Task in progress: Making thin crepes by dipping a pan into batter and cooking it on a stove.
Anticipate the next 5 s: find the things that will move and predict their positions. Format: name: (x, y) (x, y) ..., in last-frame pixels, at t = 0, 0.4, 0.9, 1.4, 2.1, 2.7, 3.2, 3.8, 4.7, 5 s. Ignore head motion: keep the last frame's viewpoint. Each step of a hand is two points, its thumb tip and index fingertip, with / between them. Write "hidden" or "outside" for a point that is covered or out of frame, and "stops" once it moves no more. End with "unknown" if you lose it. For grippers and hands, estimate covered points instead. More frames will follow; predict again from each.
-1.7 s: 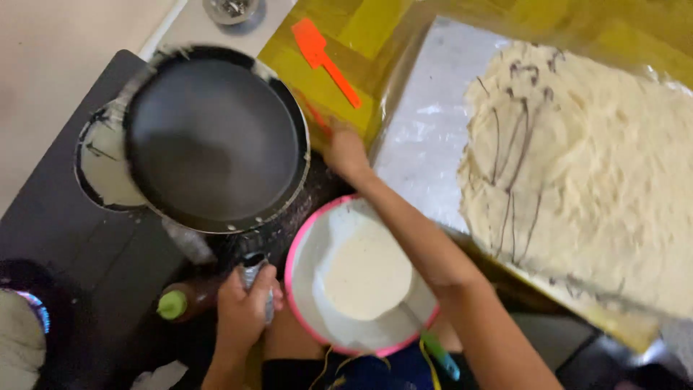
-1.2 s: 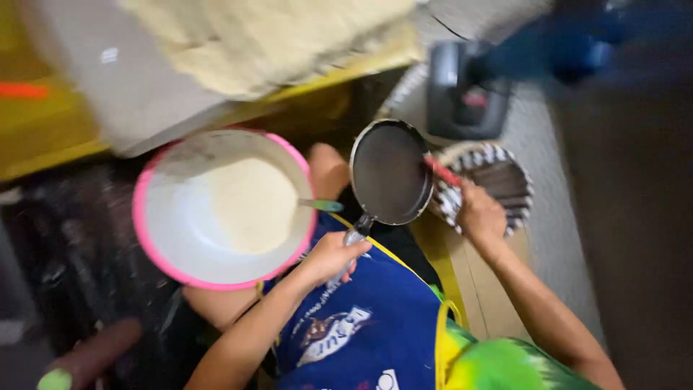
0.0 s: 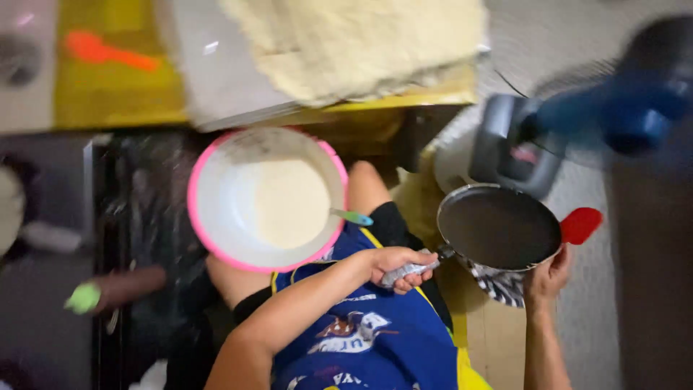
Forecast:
black frying pan with wrapped handle: (499, 227) (401, 149) (460, 188) (133, 219) outside (181, 264) (271, 200) (200, 205) (203, 226) (229, 215)
red silicone spatula: (574, 233) (505, 209) (508, 239) (239, 133) (134, 88) stops
chocolate squeeze bottle with green cap: (117, 289) (117, 289) (117, 289) (117, 289) (181, 238) (237, 193) (306, 187) (272, 176) (120, 277) (120, 277)
ladle with green handle: (349, 216) (349, 216) (349, 216) (349, 216) (349, 216) (349, 216) (349, 216) (349, 216) (352, 195) (325, 191)
left hand: (433, 256)/(423, 276) (382, 239)/(372, 254) (418, 261)/(405, 270) (241, 308)/(237, 309) (129, 385)/(132, 376) (236, 327)/(246, 335) (291, 268)/(297, 280) (233, 284)/(243, 295) (240, 302)/(239, 317) (254, 281)/(250, 293)
right hand: (551, 249)/(556, 237) (495, 237)/(504, 221) (496, 274)/(512, 249) (282, 153)/(258, 131) (224, 268)/(190, 230) (225, 211)/(233, 157) (303, 214)/(308, 173) (251, 189)/(277, 158) (379, 194)/(386, 186) (370, 178)/(366, 171)

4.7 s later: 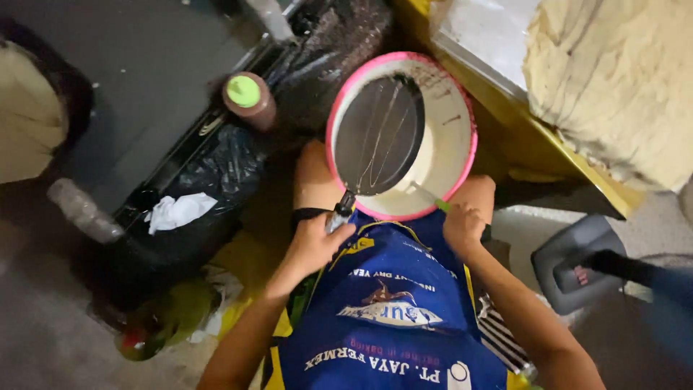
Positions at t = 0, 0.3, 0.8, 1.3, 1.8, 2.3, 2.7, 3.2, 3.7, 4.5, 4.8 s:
black frying pan with wrapped handle: (378, 134) (383, 141) (394, 133) (382, 109) (399, 104) (433, 146) (434, 148) (405, 146) (398, 153) (406, 144) (208, 31)
black frying pan with wrapped handle: (26, 110) (26, 110) (26, 110) (26, 110) (26, 110) (26, 110) (26, 110) (26, 110) (26, 110) outside outside
ladle with green handle: (433, 198) (442, 183) (464, 184) (464, 143) (466, 148) (472, 151) (492, 162) (477, 181) (427, 206) (442, 220) (442, 220)
left hand: (352, 222)/(337, 233) (355, 210)/(332, 214) (357, 188)/(341, 197) (354, 165)/(346, 184) (387, 198)/(381, 205) (400, 191)/(384, 203) (382, 217)/(369, 222) (359, 204)/(343, 198) (338, 198)/(339, 196) (307, 190)/(310, 193) (233, 175)/(241, 178)
right hand: (451, 215)/(459, 214) (479, 203)/(479, 195) (515, 226)/(514, 203) (506, 194)/(508, 165) (526, 209)/(523, 177) (505, 206)/(510, 181) (517, 221)/(526, 195) (501, 224)/(507, 210) (458, 210)/(454, 199) (66, 226)/(86, 233) (48, 177)/(56, 171)

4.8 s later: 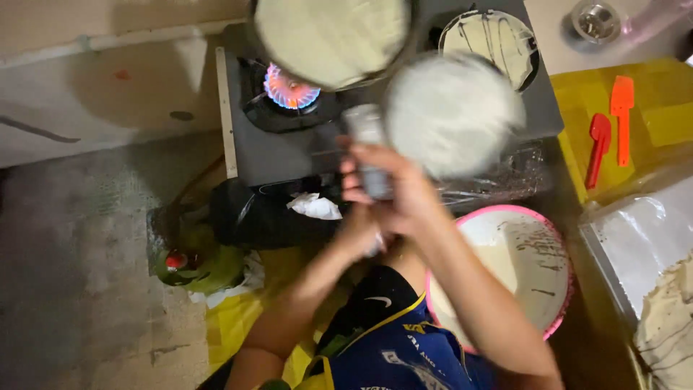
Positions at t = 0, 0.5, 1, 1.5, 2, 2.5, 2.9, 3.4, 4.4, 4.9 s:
black frying pan with wrapped handle: (453, 116) (291, 84) (303, 88) stops
black frying pan with wrapped handle: (331, 27) (551, 184) outside outside (531, 145) (373, 110) (418, 165) (541, 296) (306, 120) (323, 117)
chocolate squeeze bottle with green cap: (436, 178) (436, 178) (436, 178) (436, 178) (436, 178) (436, 178) (498, 232) (581, 326) (437, 185) (436, 178)
left hand: (383, 205)/(384, 211) (287, 151)/(301, 163) (335, 222)/(316, 207) (430, 250)/(421, 231) (499, 297)/(490, 264) (386, 239)/(377, 233) (393, 268)/(379, 259) (472, 331)/(454, 322) (317, 237)/(313, 236) (303, 243)/(308, 264)
right hand: (360, 150)/(347, 144) (559, 318)/(530, 282) outside outside (513, 271)/(485, 285) (439, 212)/(482, 193) (468, 227)/(507, 213) (564, 325)/(590, 323) (422, 200)/(452, 171) outside

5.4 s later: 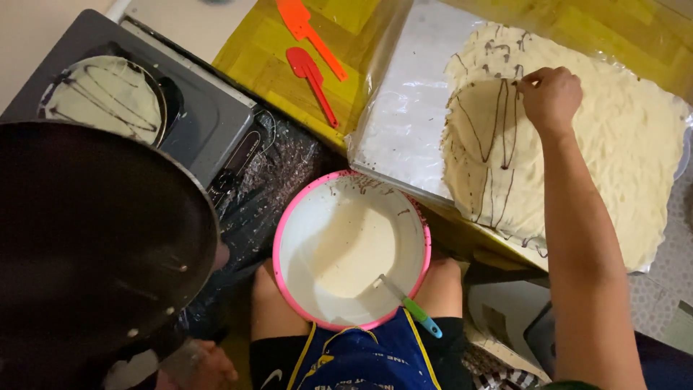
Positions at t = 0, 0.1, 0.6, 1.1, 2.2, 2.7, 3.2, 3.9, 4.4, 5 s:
black frying pan with wrapped handle: (92, 238) (101, 231) (279, 233) (322, 244) (304, 223) (342, 226) (354, 247) (346, 261) (318, 244) (249, 182)
black frying pan with wrapped handle: (104, 100) (104, 100) (104, 100) (104, 100) (104, 100) (104, 100) (104, 100) (104, 100) (104, 100) (44, 91)
ladle with green handle: (407, 303) (407, 303) (395, 282) (423, 273) (359, 253) (361, 278) (395, 248) (400, 285) (404, 306) (404, 306)
left hand: (198, 340)/(207, 346) (224, 350)/(218, 343) (291, 333)/(282, 334) (293, 313)/(276, 313) (292, 289)/(302, 299) (328, 285)/(329, 296) (321, 309)/(310, 310) (274, 316)/(271, 308) (289, 293)/(280, 295) (256, 273)/(263, 279)
right hand: (521, 85)/(524, 85) (520, 87)/(526, 81) (419, 287)/(423, 288) (470, 291)/(468, 285) (428, 287)/(417, 264) (420, 312)/(411, 286) (433, 294)/(438, 270) (424, 307)/(426, 292) (397, 278)/(401, 276) (120, 171)/(111, 178)

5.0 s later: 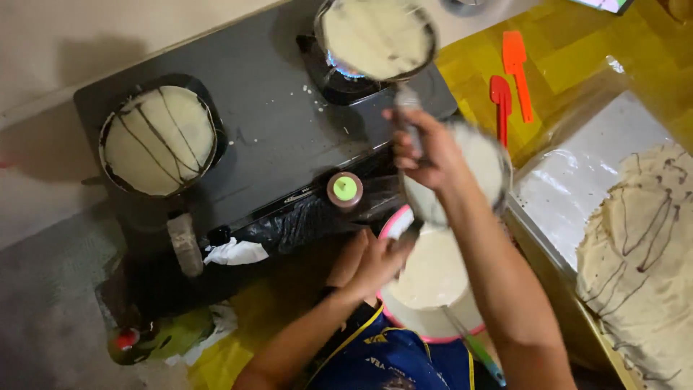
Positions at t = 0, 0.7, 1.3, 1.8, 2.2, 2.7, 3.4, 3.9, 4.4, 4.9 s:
black frying pan with wrapped handle: (460, 173) (365, 56) (355, 77) stops
black frying pan with wrapped handle: (376, 35) (610, 246) outside (485, 171) (224, 183) (422, 253) (497, 302) (317, 167) (373, 199) (450, 253)
chocolate squeeze bottle with green cap: (345, 192) (345, 192) (345, 192) (345, 192) (352, 203) (522, 302) (555, 369) (426, 225) (386, 207) (351, 192)
ladle with green handle: (470, 340) (470, 340) (470, 340) (470, 340) (470, 340) (470, 340) (470, 340) (478, 338) (486, 336) (501, 315)
left hand: (411, 246)/(404, 254) (372, 114)/(383, 121) (420, 270)/(440, 296) (479, 330)/(463, 280) (271, 310)/(268, 306) (379, 330)/(367, 338) (438, 347)/(417, 350) (336, 288)/(328, 289) (355, 321)/(345, 316) (400, 306)/(376, 306)
right hand: (411, 114)/(392, 116) (614, 359)/(586, 335) (673, 343)/outside (477, 286)/(452, 295) (335, 235)/(377, 190) (494, 301)/(533, 277) (534, 373)/(562, 348) (405, 232)/(436, 208) (457, 295)/(464, 288) (530, 354)/(529, 349)

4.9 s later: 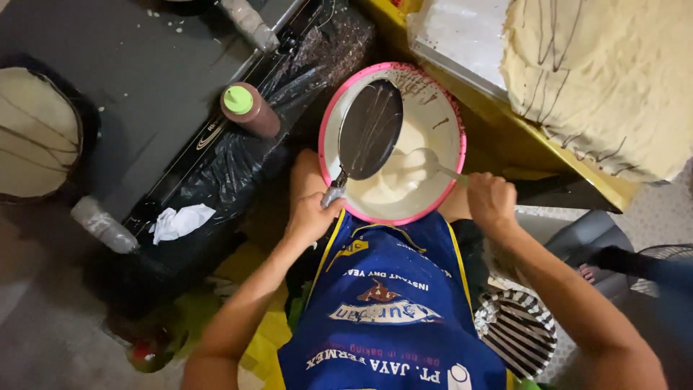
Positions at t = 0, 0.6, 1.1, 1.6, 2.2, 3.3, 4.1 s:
black frying pan with wrapped handle: (30, 132) (30, 132) (30, 132) (30, 132) (30, 132) (30, 132) outside
black frying pan with wrapped handle: (370, 129) (379, 120) (362, 113) (416, 108) (419, 146) (379, 142) (310, 74)
ladle with green handle: (448, 172) (439, 155) (440, 122) (443, 151) (471, 146) (420, 199) hidden
left hand: (345, 201)/(327, 212) (347, 173)/(341, 188) (332, 176)/(338, 196) (385, 174)/(384, 194) (376, 209)/(364, 221) (333, 197)/(331, 199) (255, 175)/(259, 181)
right hand: (482, 192)/(481, 188) (489, 195)/(485, 167) (490, 170)/(488, 139) (492, 198)/(492, 166) (500, 200)/(507, 178) (437, 211)/(452, 205) (5, 205)/(16, 212)

